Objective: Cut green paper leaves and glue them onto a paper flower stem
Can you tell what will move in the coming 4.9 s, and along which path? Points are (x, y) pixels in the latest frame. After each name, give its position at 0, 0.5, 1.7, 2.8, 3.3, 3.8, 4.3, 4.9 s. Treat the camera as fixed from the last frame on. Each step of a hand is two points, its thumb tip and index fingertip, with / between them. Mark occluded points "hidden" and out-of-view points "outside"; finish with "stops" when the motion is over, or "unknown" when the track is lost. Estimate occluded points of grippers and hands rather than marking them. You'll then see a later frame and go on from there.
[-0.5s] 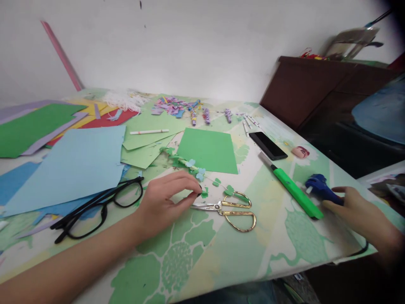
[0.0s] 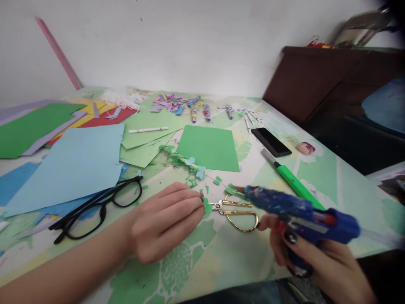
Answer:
blue hot glue gun: (302, 221) (272, 230) hidden (271, 234) (270, 239) (296, 217) (332, 186) (332, 186)
small green paper leaf: (207, 207) (205, 205) (206, 206) (207, 206) (205, 205) (206, 202) (216, 189) (219, 178)
left hand: (187, 218)/(213, 215) (190, 216)/(215, 210) (194, 218)/(210, 216) (193, 215)/(208, 217) (192, 217)/(209, 217) (189, 210)/(208, 211) (209, 184)/(212, 188) (221, 176)/(219, 177)
right hand: (283, 231)/(270, 231) (255, 241)/(256, 261) unknown

